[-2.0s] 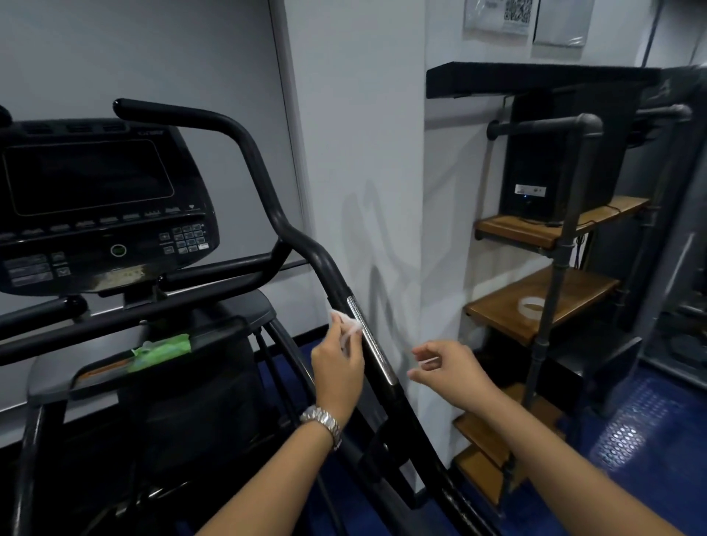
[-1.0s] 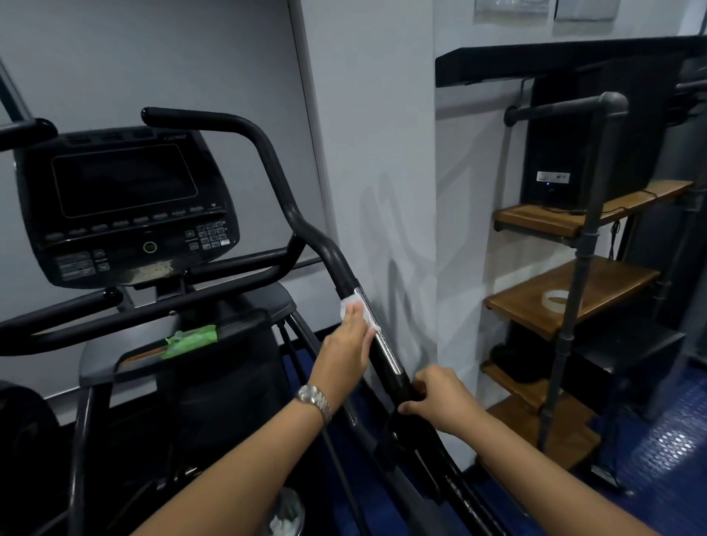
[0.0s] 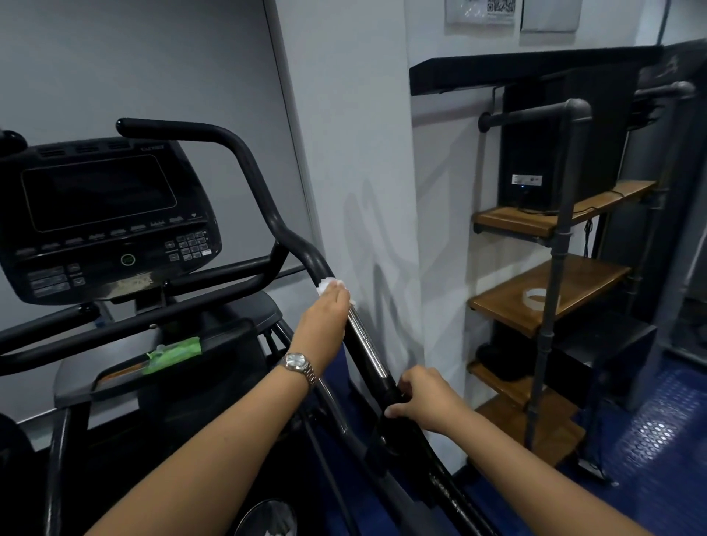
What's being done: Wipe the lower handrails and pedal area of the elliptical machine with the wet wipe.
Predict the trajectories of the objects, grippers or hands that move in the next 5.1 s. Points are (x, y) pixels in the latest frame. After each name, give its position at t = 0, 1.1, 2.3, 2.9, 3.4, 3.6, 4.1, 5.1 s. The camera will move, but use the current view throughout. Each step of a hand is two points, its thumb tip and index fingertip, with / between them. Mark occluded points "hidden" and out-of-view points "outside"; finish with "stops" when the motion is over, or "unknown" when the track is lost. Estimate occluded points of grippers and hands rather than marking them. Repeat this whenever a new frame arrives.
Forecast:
white wet wipe: (331, 287) (359, 312) (383, 340) (366, 340) (374, 370) (373, 381) (366, 359) (379, 368)
left hand: (335, 315)/(343, 304) (366, 318)/(366, 319) (382, 338)/(379, 338) (357, 365)/(371, 353) (376, 384)/(376, 382) (380, 389)/(378, 393) (370, 367)/(365, 372) (338, 296)/(327, 266)
right hand: (382, 410)/(407, 398) (383, 410)/(404, 390) (382, 412)/(404, 389) (384, 410)/(403, 392) (384, 412)/(404, 397) (384, 413)/(406, 399) (397, 357)/(393, 372) (392, 387)/(380, 374)

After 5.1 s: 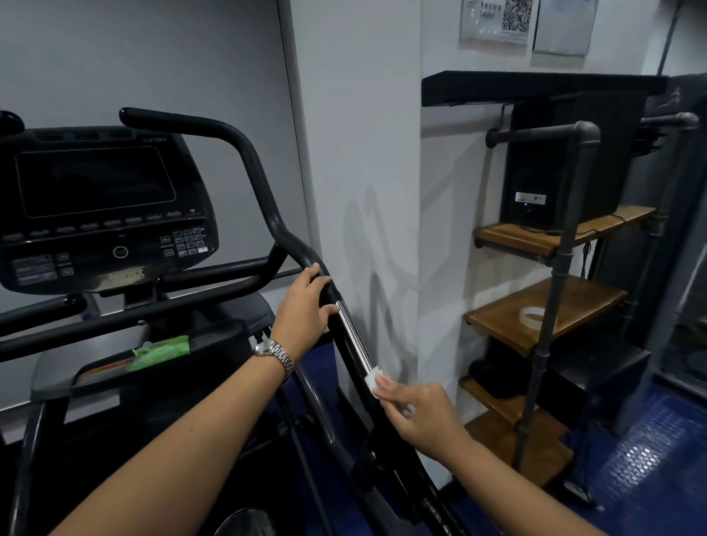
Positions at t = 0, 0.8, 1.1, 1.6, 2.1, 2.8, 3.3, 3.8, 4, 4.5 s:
white wet wipe: (374, 381) (380, 393) (376, 370) (397, 417) (390, 426) (379, 407) (389, 438) (387, 428) (386, 419) (380, 398)
right hand: (386, 402)/(375, 388) (394, 420)/(376, 402) (383, 384)/(376, 370) (407, 437)/(388, 415) (413, 466)/(385, 444) (399, 447)/(374, 428) (415, 472)/(384, 461) (411, 461)/(383, 443) (409, 461)/(377, 444) (402, 433)/(375, 407)

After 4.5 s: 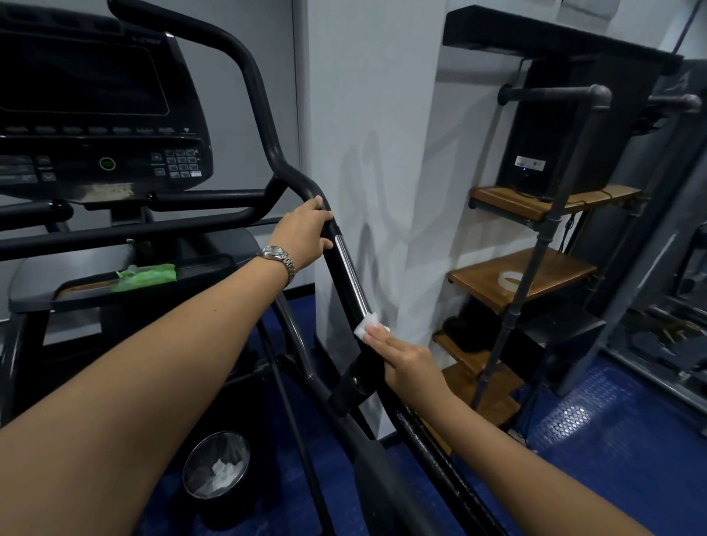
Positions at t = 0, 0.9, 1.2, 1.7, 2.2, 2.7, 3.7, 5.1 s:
white wet wipe: (369, 327) (374, 335) (379, 338) (384, 345) (389, 350) (392, 348) (387, 354) (392, 392)
left hand: (331, 242)/(330, 208) (332, 240)/(330, 207) (329, 242)/(330, 211) (336, 247)/(331, 229) (335, 248)/(332, 235) (332, 250)/(332, 240) (335, 249)/(332, 237) (341, 259)/(335, 224)
right hand: (385, 360)/(363, 334) (384, 372)/(367, 347) (391, 355)/(377, 339) (392, 354)/(383, 343) (391, 337)/(388, 340) (388, 354)/(385, 345) (396, 356)/(381, 354) (410, 402)/(387, 407)

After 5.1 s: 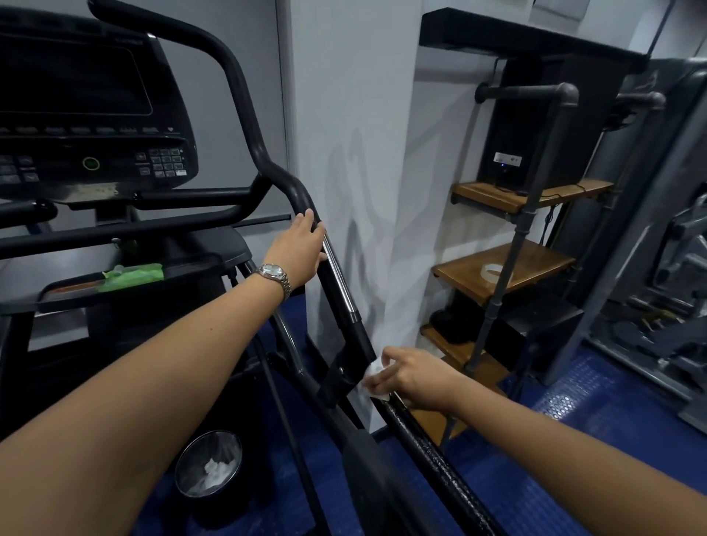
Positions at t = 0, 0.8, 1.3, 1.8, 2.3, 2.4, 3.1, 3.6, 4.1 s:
white wet wipe: (376, 378) (380, 366) (375, 357) (374, 352) (379, 361) (378, 358) (383, 371) (382, 372) (394, 407)
left hand: (324, 253)/(318, 218) (336, 298)/(333, 250) stops
right hand: (393, 387)/(371, 393) (389, 376)/(377, 363) (382, 366)/(374, 357) (379, 355)/(369, 352) (390, 365)/(376, 361) (387, 366)/(375, 361) (392, 376)/(382, 371) (395, 378)/(381, 372) (419, 413)/(393, 414)

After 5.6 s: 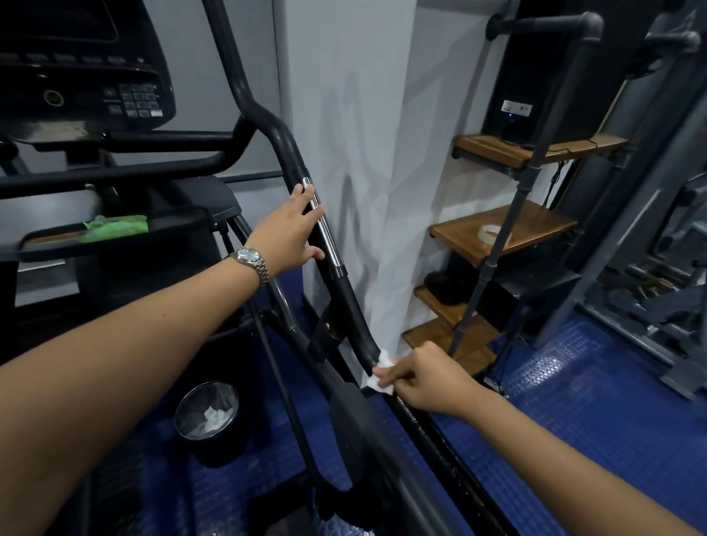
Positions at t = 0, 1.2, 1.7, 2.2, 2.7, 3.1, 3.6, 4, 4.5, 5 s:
white wet wipe: (380, 375) (398, 370) (402, 380) (399, 381) (395, 374) (403, 391) (386, 379) (387, 381) (386, 377) (394, 377)
left hand: (322, 254)/(319, 203) (337, 305)/(341, 273) (336, 303)/(341, 274) (336, 305)/(341, 274) (335, 304)/(340, 274) (335, 304)/(340, 274) (335, 306)/(340, 274) (336, 306)/(340, 275) (336, 305)/(341, 272) (371, 365)/(377, 342)
right hand: (405, 379)/(379, 385) (397, 366)/(412, 396) (406, 386)/(401, 380) (403, 389)/(400, 380) (397, 382)/(396, 375) (406, 401)/(402, 394) (387, 393)/(380, 399) (384, 400)/(382, 408) (390, 395)/(388, 382) (404, 392)/(399, 377)

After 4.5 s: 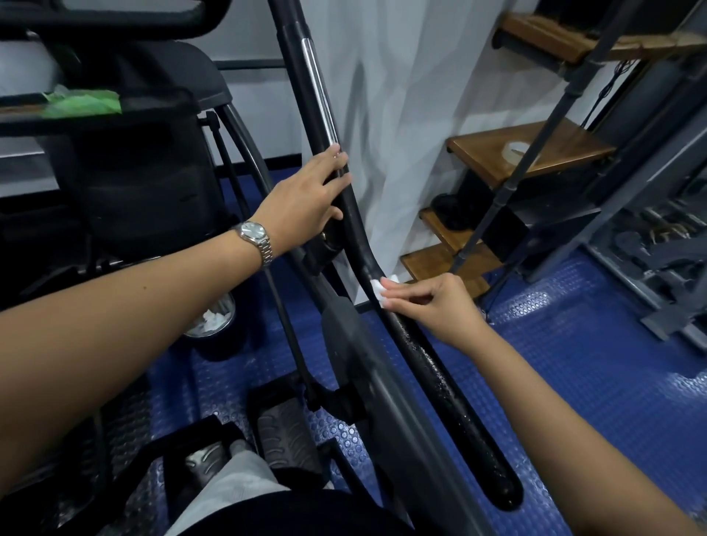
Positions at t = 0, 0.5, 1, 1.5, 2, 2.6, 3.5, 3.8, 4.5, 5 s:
white wet wipe: (382, 291) (391, 291) (402, 297) (412, 315) (404, 302) (427, 339) (418, 348) (410, 348) (392, 327) (418, 345)
left hand: (334, 211)/(343, 172) (367, 278)/(376, 255) stops
right hand: (384, 308)/(383, 296) (399, 307)/(396, 292) (401, 303)/(400, 297) (417, 322)/(410, 315) (409, 310)/(400, 303) (435, 350)/(428, 340) (415, 357)/(413, 351) (409, 360)/(405, 360) (386, 338)/(383, 337) (417, 360)/(412, 354)

